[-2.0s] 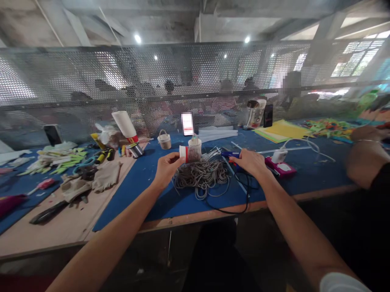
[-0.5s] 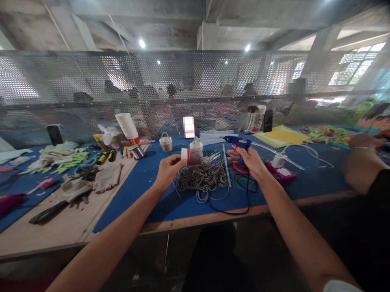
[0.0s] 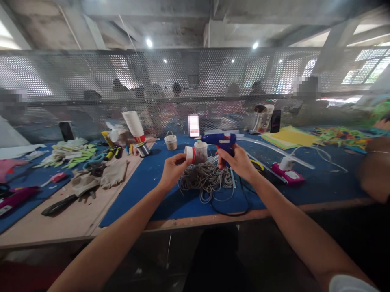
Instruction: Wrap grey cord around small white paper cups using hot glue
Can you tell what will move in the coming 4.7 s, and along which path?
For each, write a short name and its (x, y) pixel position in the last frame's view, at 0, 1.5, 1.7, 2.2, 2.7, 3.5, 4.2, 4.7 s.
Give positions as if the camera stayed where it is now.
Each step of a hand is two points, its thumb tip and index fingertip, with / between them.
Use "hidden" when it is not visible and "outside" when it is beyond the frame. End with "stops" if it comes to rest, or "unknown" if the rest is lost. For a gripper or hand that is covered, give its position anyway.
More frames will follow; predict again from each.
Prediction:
blue hot glue gun: (221, 141) (224, 145) (220, 147) (215, 153) (216, 153) (211, 157) stops
right hand: (219, 150)/(219, 151) (214, 158)/(216, 155) (211, 161)/(213, 158) (209, 164)/(209, 163) (211, 161)/(210, 159) (208, 166)/(211, 166) (209, 165)/(211, 163) (209, 165)/(211, 166)

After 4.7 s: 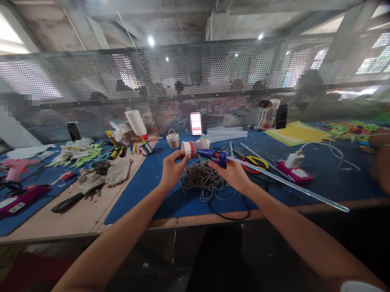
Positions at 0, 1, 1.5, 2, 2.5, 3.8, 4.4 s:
blue hot glue gun: (213, 155) (212, 157) (214, 155) (215, 155) (217, 153) (248, 149) (252, 157)
right hand: (210, 164)/(214, 164) (210, 165)/(214, 166) (211, 163)/(213, 162) (211, 162)/(214, 162) (213, 159)/(217, 166) (246, 154)/(254, 162) (253, 160)/(263, 168)

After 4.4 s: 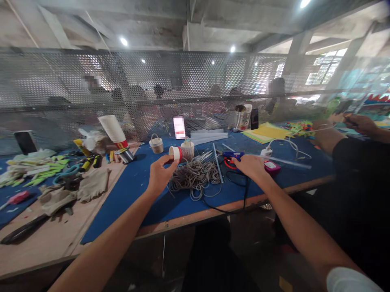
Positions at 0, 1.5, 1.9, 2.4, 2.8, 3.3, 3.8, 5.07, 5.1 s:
right hand: (234, 158)/(243, 164) (189, 158)/(189, 158) (186, 152)/(186, 152) (188, 150)/(188, 151) (191, 148)/(189, 150) (190, 149)/(190, 150) (191, 149)/(191, 151) (196, 143)/(193, 146) (197, 143)/(194, 145)

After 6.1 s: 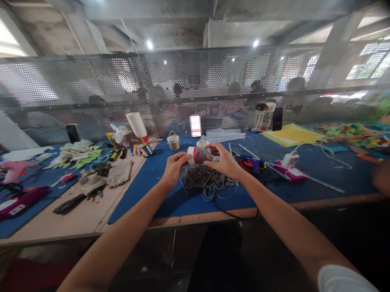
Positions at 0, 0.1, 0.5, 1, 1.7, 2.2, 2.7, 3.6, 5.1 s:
blue hot glue gun: (250, 163) (250, 163) (250, 163) (250, 163) (250, 163) (252, 160) (254, 158) (242, 138) (213, 161)
right hand: (206, 163)/(206, 147) (206, 163)/(206, 148) (205, 162)/(206, 148) (206, 161)/(207, 147) (216, 163)/(214, 157) (249, 164)/(261, 168) (257, 162)/(263, 172) (237, 153)/(233, 149) (210, 169)/(217, 175)

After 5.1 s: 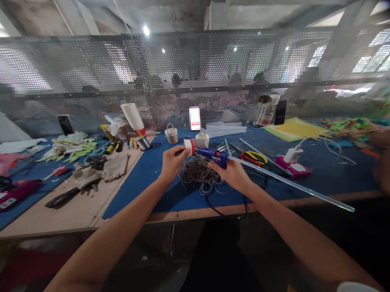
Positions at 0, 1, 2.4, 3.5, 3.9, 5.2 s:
blue hot glue gun: (213, 155) (214, 155) (213, 156) (213, 156) (219, 151) (231, 135)
right hand: (210, 164)/(217, 170) (210, 164)/(215, 168) (209, 165)/(212, 162) (210, 164)/(213, 164) (214, 158)/(215, 161) (225, 140)/(229, 148)

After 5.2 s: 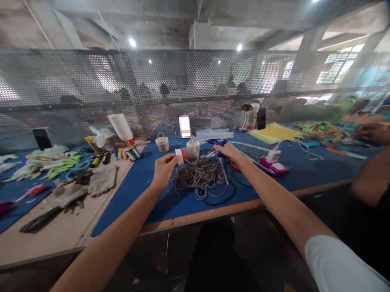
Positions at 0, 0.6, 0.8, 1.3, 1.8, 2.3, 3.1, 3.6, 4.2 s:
left hand: (181, 156)/(182, 157) (182, 157)/(183, 158) (183, 157)/(183, 158) (183, 158)/(183, 159) (181, 156)/(182, 158) (184, 158)/(185, 159) (186, 160)/(186, 163) stops
right hand: (214, 145)/(219, 153) (213, 146)/(220, 147) (213, 146)/(221, 147) (213, 141)/(216, 144) (192, 164)/(194, 161) (192, 156)/(192, 156) (193, 151)/(192, 152) stops

